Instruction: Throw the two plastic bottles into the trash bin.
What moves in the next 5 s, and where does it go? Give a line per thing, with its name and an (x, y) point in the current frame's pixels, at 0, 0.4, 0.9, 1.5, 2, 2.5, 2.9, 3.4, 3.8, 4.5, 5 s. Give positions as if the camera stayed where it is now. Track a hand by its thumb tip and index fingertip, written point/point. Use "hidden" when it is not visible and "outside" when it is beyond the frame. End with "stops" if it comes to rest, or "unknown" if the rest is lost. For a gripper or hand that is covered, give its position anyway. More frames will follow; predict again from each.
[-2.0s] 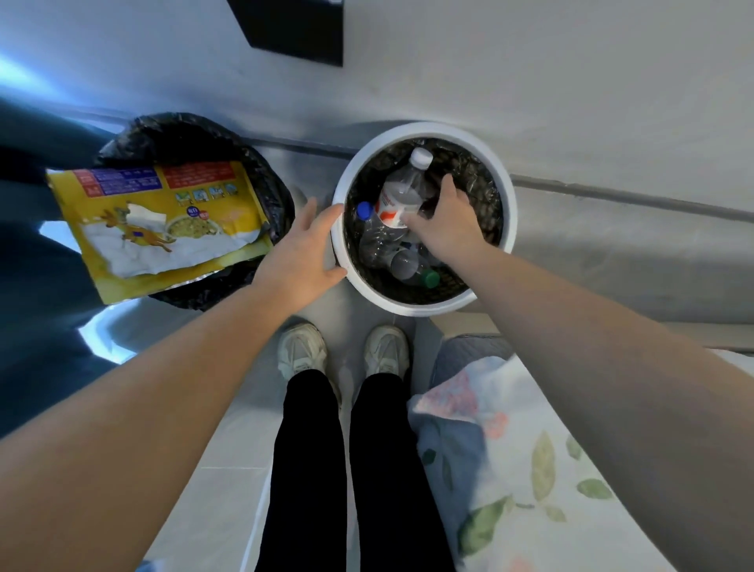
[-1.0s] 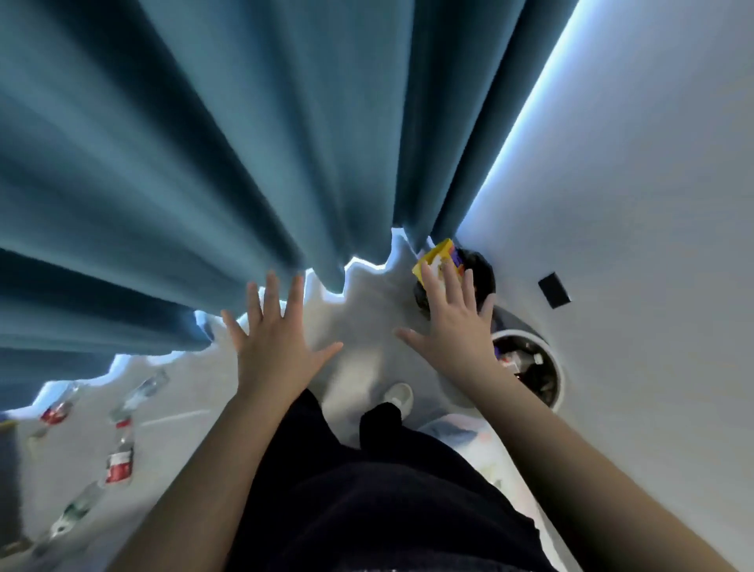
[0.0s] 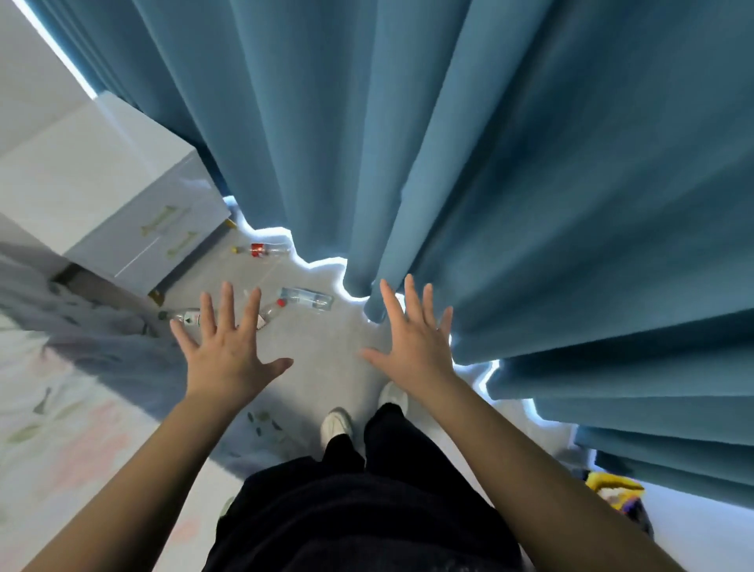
clear bottle with red cap: (264, 316) (264, 316) (264, 316) (258, 318) (239, 290) (166, 129) (269, 85) (576, 215) outside outside outside
clear bottle with pale blue cap: (307, 298) (307, 298) (307, 298) (305, 300) (291, 273) (267, 151) (378, 130) (709, 304) outside outside outside
left hand: (295, 353)/(252, 283) (260, 313)/(220, 259) (248, 295)/(220, 272) (263, 330)/(254, 310) (244, 303)/(233, 287) (186, 157)/(158, 124) (290, 130)/(262, 67) (575, 277)/(582, 192) outside outside outside
right hand: (363, 347)/(387, 279) (309, 288)/(321, 234) (285, 281)/(289, 247) (299, 311)/(301, 290) (286, 279)/(290, 262) (236, 150)/(265, 125) (338, 132)/(384, 82) (670, 302)/outside outside outside outside

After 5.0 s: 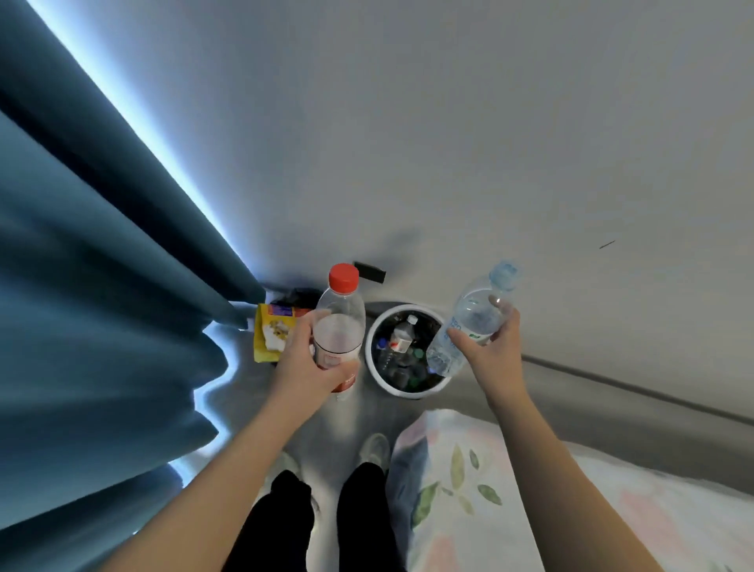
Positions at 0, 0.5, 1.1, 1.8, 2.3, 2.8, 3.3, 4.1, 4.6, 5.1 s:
clear bottle with red cap: (339, 331) (404, 340) (405, 350) stops
clear bottle with pale blue cap: (474, 321) (445, 327) (419, 322) stops
left hand: (359, 369)/(336, 316) (408, 355)/(400, 333) (407, 367)/(398, 344) (392, 361)/(381, 329) (312, 423)/(249, 358) outside unknown
right hand: (450, 332)/(487, 301) (434, 334)/(457, 323) (414, 335)/(426, 321) (436, 354)/(446, 327) (372, 392)/(389, 321) outside unknown

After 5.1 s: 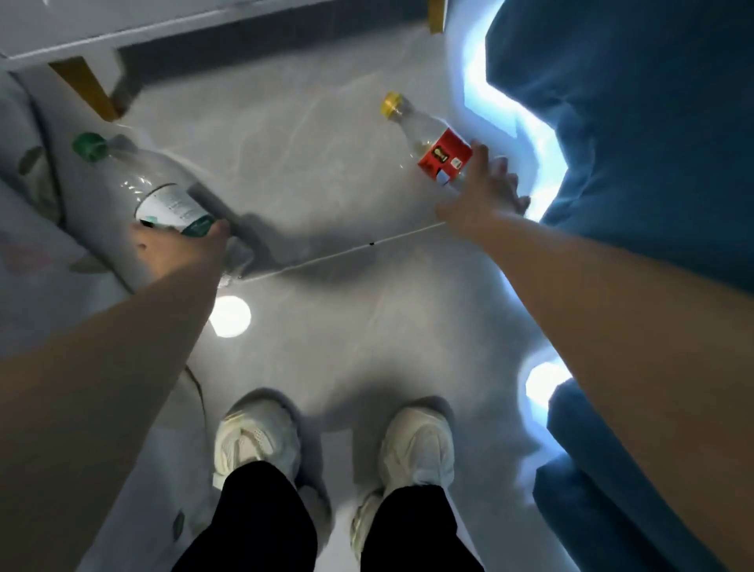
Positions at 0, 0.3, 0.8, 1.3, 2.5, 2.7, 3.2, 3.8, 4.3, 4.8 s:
green-capped bottle with green and white label: (171, 210) (214, 234) hidden hidden hidden hidden hidden outside outside outside
yellow-capped bottle with red label: (445, 157) (449, 226) hidden hidden hidden hidden hidden outside outside outside
left hand: (229, 219)/(151, 231) (268, 275)/(203, 256) unknown
right hand: (438, 197)/(474, 146) (444, 277)/(471, 237) unknown

